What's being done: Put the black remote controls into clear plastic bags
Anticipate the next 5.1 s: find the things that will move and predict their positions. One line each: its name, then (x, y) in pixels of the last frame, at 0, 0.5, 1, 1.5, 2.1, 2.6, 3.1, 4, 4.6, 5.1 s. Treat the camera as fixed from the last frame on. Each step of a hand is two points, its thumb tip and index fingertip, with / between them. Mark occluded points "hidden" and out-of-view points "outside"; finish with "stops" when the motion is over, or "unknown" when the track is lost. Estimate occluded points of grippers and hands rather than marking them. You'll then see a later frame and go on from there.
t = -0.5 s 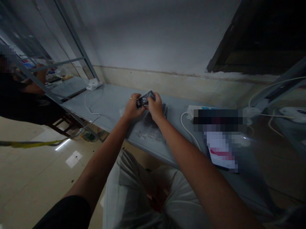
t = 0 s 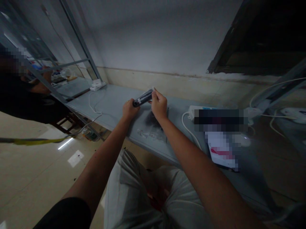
black remote control: (142, 99) (142, 99) (140, 101) (138, 101) (137, 96) (141, 100) (144, 102) stops
clear plastic bag: (146, 96) (149, 93) (155, 91) (156, 97) (162, 96) (160, 95) (163, 96) (164, 96) stops
left hand: (138, 107)/(136, 105) (138, 106)/(136, 102) (137, 106)/(136, 104) (128, 103)/(131, 102) (134, 102)/(132, 100) (136, 105)/(134, 101) (140, 107)/(137, 102) (134, 101)/(135, 104) (134, 103)/(134, 105) (138, 105)/(135, 101)
right hand: (153, 91)/(151, 87) (157, 84)/(157, 78) (150, 89)/(152, 87) (153, 96)/(152, 95) (158, 96)/(156, 96) (154, 94)/(151, 96) (147, 99)/(149, 97) (147, 98)/(150, 96) (148, 98)/(150, 98) (150, 97)/(151, 99)

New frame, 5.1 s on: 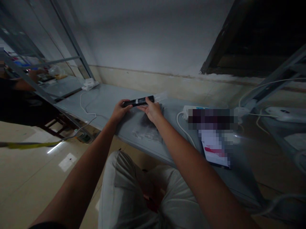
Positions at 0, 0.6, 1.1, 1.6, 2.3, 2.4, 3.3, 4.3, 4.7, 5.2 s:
black remote control: (140, 101) (139, 101) (140, 101) (140, 101) (139, 100) (139, 100) (139, 100) (138, 100) (134, 99) (119, 101)
clear plastic bag: (161, 97) (162, 98) (162, 99) (163, 99) (162, 98) (162, 98) (161, 98) (160, 97) (157, 98) (153, 98)
black battery cover: (128, 103) (122, 99) (124, 97) (128, 101) (129, 101) (130, 101) (129, 101) (129, 101) hidden hidden
left hand: (133, 106)/(130, 101) (116, 97)/(125, 105) (121, 98)/(125, 102) (130, 104)/(128, 100) (131, 103)/(129, 104) (127, 101)/(127, 106) (125, 101)/(127, 104) (125, 101)/(126, 104) (120, 99)/(122, 102) (104, 102)/(107, 101)
right hand: (145, 97)/(146, 99) (146, 98)/(146, 98) (147, 98)/(147, 99) (147, 97)/(148, 98) (145, 98)/(147, 97) (145, 98)/(147, 97) (144, 98)/(146, 97) (143, 99)/(144, 98) (148, 96)/(145, 97) (153, 96)/(150, 93)

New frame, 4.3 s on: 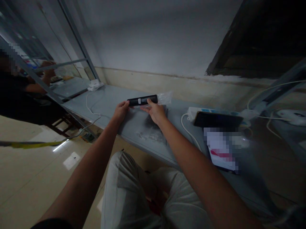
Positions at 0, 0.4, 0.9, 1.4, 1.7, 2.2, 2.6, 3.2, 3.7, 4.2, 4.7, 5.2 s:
black remote control: (142, 101) (138, 100) (124, 102) (126, 103) (126, 103) (128, 103) (133, 102) (137, 102) (143, 100) (157, 96) (161, 94) (155, 99)
clear plastic bag: (164, 99) (162, 99) (157, 99) (158, 99) (158, 100) (159, 100) (159, 99) (159, 98) (160, 96) (160, 95) (158, 95) (151, 101)
left hand: (129, 101)/(131, 105) (125, 100)/(127, 103) (109, 103)/(112, 102) (112, 102)/(114, 102) (112, 101)/(115, 102) (115, 101)/(117, 103) (119, 100)/(121, 101) (123, 101)/(125, 100) (128, 102)/(130, 100) (133, 103)/(138, 103) (134, 102)/(141, 104) (124, 99)/(130, 104)
right hand: (147, 100)/(149, 99) (153, 97)/(150, 98) (157, 97)/(155, 94) (156, 97)/(155, 94) (151, 101)/(154, 94) (147, 102)/(154, 94) (148, 100)/(154, 95) (145, 101)/(149, 96) (145, 100)/(149, 96) (143, 99)/(146, 99) (138, 104)/(140, 104) (138, 107)/(137, 105)

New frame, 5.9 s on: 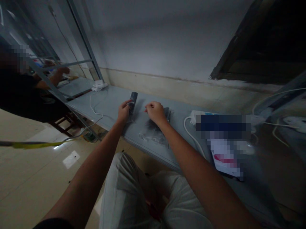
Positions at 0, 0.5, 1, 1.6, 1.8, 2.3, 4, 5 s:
black remote control: (132, 103) (132, 104) (130, 104) (120, 111) stops
clear plastic bag: (132, 106) (132, 106) (129, 105) (117, 114) stops
black remote control: (152, 123) (152, 123) (152, 123) (152, 123) (152, 123) (153, 118) (143, 111) (141, 102)
clear plastic bag: (148, 130) (148, 130) (148, 130) (148, 130) (148, 130) (149, 125) (138, 114) (142, 101)
left hand: (130, 107)/(132, 101) (130, 108)/(134, 108) (128, 110)/(129, 108) (149, 112)/(149, 113) (151, 108)/(150, 110) (152, 107)/(150, 111) (144, 102)/(149, 104) (136, 108)/(135, 102)
right hand: (148, 106)/(145, 109) (149, 110)/(147, 112) (152, 110)/(150, 111) (157, 109)/(157, 108) (157, 110)/(157, 109) (162, 106)/(161, 105) unknown

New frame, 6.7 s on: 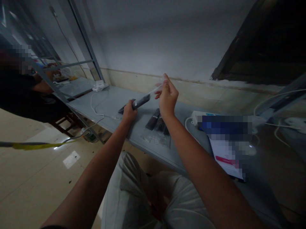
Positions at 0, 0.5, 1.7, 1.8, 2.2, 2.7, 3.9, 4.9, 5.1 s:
black remote control: (140, 102) (139, 101) (146, 103) (147, 103) (146, 104) (145, 104) (147, 103) stops
clear plastic bag: (153, 90) (165, 90) (169, 102) (170, 103) (171, 103) (168, 104) (171, 105) stops
black battery cover: hidden hidden (137, 105) (138, 105) (137, 105) (136, 105) (134, 101) (130, 99) (128, 99)
left hand: (135, 109)/(136, 104) (131, 108)/(133, 105) (137, 109)/(135, 103) (136, 109)/(136, 103) (138, 104)/(136, 103) (134, 102)/(133, 105) (142, 106)/(136, 101) (126, 100)/(133, 107) (123, 99)/(132, 107)
right hand: (166, 81)/(164, 73) (162, 87)/(157, 90) (153, 102)/(155, 101) (154, 102)/(156, 101) (154, 101)/(155, 101) (152, 103)/(154, 102) (156, 101)/(156, 101) stops

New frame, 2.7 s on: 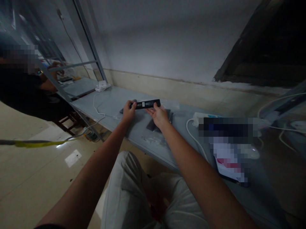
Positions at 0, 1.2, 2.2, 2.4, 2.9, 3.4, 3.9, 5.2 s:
black battery cover: (137, 105) (136, 101) (132, 99) (130, 99) (132, 100) (135, 104) (137, 104) (139, 106)
left hand: (136, 103)/(135, 105) (143, 106)/(138, 101) (127, 100)/(134, 107) (125, 99)/(133, 107) (128, 100)/(134, 107) (139, 105)/(136, 102) (141, 108)/(137, 101) (133, 102)/(133, 111)

